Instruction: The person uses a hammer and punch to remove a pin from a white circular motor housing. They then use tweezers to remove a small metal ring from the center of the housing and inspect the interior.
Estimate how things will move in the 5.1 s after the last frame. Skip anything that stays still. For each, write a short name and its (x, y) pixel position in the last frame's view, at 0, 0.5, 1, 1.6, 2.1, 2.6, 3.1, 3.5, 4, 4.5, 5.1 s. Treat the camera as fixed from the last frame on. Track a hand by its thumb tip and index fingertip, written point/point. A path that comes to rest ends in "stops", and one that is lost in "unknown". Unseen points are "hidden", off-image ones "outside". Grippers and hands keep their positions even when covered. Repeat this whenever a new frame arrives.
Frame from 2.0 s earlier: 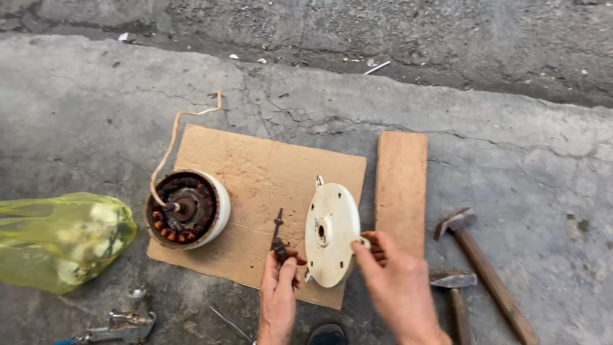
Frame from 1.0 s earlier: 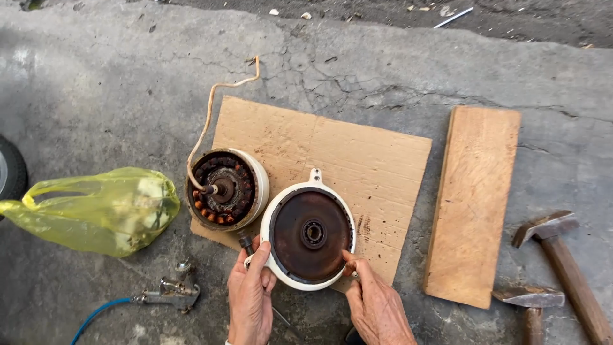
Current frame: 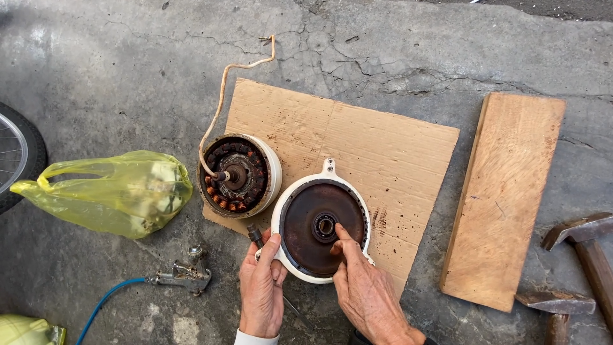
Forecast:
white circular motor housing cover: (322, 228) (322, 229) (322, 230) (329, 232) (350, 233) (366, 233) (370, 231) (371, 231) (369, 230) stops
metal punch with thick head: (260, 243) (260, 247) (260, 248) (269, 251) (294, 247) (313, 241) (316, 232) (317, 232) (315, 232) (311, 229) (320, 222)
left hand: (277, 237)/(269, 233) (278, 239)/(271, 238) (278, 242)/(272, 239) (294, 254)/(288, 238) (317, 253)/(312, 234) (337, 252)/(332, 232) (340, 243)/(336, 224) (341, 245)/(335, 225) (340, 244)/(334, 224) (336, 240)/(330, 222) (338, 233)/(338, 227)
right hand: (342, 268)/(335, 226) (327, 290)/(320, 245) (339, 257)/(334, 236) (335, 247)/(334, 235) (379, 260)/(357, 233) (386, 263)/(371, 231) (380, 259)/(367, 230) (380, 264)/(371, 230) (403, 257)/(376, 230) (386, 265)/(371, 231) (391, 257)/(381, 227)

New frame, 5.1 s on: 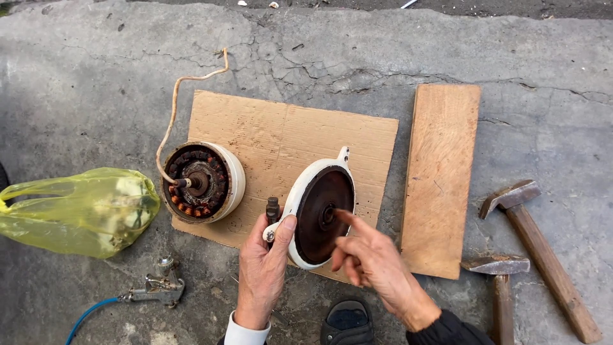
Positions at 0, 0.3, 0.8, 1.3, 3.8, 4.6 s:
white circular motor housing cover: (320, 214) (313, 223) (421, 226) (354, 232) (366, 221) (366, 221)
metal punch with thick head: (273, 214) (251, 222) (348, 214) (294, 238) (266, 247) (265, 235)
metal tweezers: hidden hidden (250, 296) (250, 296) hidden (284, 307)
left hand: (289, 221)/(292, 217) (265, 223)/(265, 215) (357, 214)/(359, 220) (304, 240)/(310, 233) (270, 244)/(269, 245) (277, 293)/(279, 296)
right hand: (341, 239)/(334, 214) (372, 229)/(364, 227) (485, 222)/(466, 216) (402, 210)/(389, 220) (605, 301)/(605, 277) (363, 318)/(362, 307)

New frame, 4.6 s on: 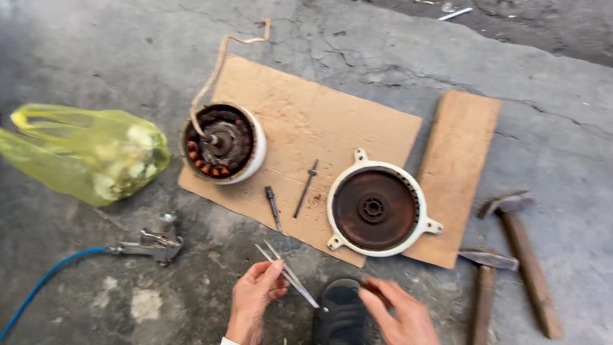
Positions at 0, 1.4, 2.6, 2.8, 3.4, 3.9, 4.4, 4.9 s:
metal tweezers: (288, 275) (367, 247) (400, 198) (393, 193) (382, 189) (392, 203) (402, 218) (392, 211)
left hand: (279, 263)/(279, 267) (368, 250)/(332, 196) (372, 254)/(333, 195) (373, 252)/(332, 195) (373, 255)/(333, 195) stops
right hand: (364, 293)/(362, 285) (376, 246)/(366, 248) (395, 202)/(409, 218) (395, 200)/(412, 207) (392, 194)/(405, 196) (375, 195)/(388, 195) (409, 223)/(421, 222) (403, 212)/(411, 218)

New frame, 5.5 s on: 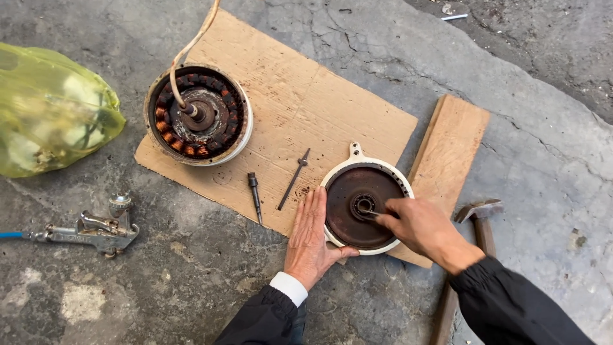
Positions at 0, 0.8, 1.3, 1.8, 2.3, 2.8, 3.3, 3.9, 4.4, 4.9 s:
metal tweezers: (379, 216) (358, 244) (335, 229) (340, 223) (584, 226) (552, 168) (431, 254) (429, 281) (434, 280) (435, 281)
left hand: (359, 253)/(323, 191) (358, 250)/(321, 191) (323, 263)/(312, 222) (325, 248)/(330, 221) (357, 217)/(363, 192) (337, 180)/(349, 162) (311, 191)/(297, 185) (365, 231)/(361, 208) (393, 212)/(387, 218) (356, 231)/(363, 205)
right hand: (377, 218)/(396, 226) (352, 227)/(352, 245) (347, 211)/(337, 220) (353, 205)/(346, 214) (567, 232)/(575, 231) (570, 194)/(566, 197) (432, 273)/(435, 265) (428, 290)/(433, 287) stops

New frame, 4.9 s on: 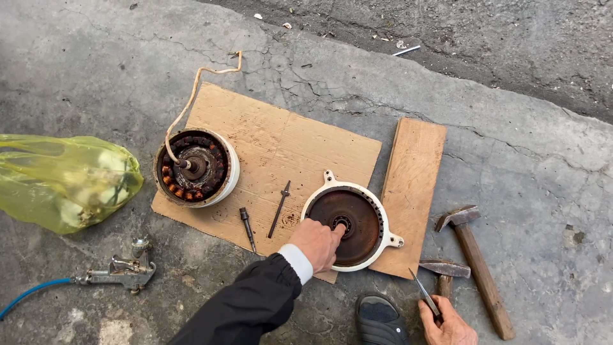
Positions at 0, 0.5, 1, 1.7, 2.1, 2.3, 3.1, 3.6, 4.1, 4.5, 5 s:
left hand: (333, 251)/(340, 226) (352, 233)/(347, 238) (325, 232)/(341, 226) (355, 239)/(344, 222) (346, 254)/(340, 225) (320, 242)/(338, 227) (343, 253)/(340, 224) (339, 243)/(335, 236) (355, 232)/(350, 234) (322, 238)/(341, 222) (349, 243)/(344, 226)

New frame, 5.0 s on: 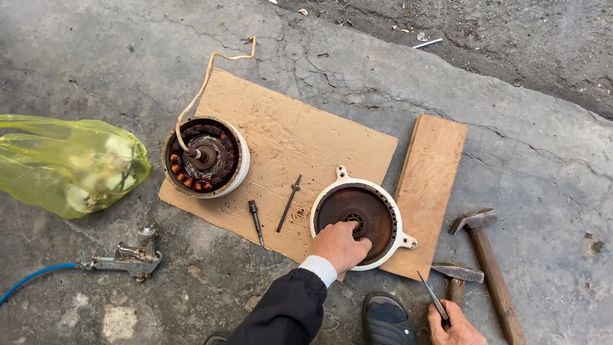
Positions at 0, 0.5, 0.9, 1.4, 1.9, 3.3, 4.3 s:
metal punch with thick head: (257, 222) (257, 222) (253, 217) (249, 227) (254, 238) (286, 230) (291, 224)
metal tweezers: (434, 298) (434, 301) (415, 299) (402, 305) stops
left hand: (363, 242)/(357, 223) (376, 235)/(353, 218) (261, 221)/(247, 220) (249, 233)/(255, 230) (252, 235)/(258, 234) (290, 228)/(290, 231) (294, 218)/(294, 224)
right hand: (434, 307)/(433, 306) (434, 311)/(437, 306) (434, 305)/(441, 285) (399, 263)/(399, 250) (404, 264)/(403, 253) (414, 238)/(409, 233) (390, 234)/(384, 234)

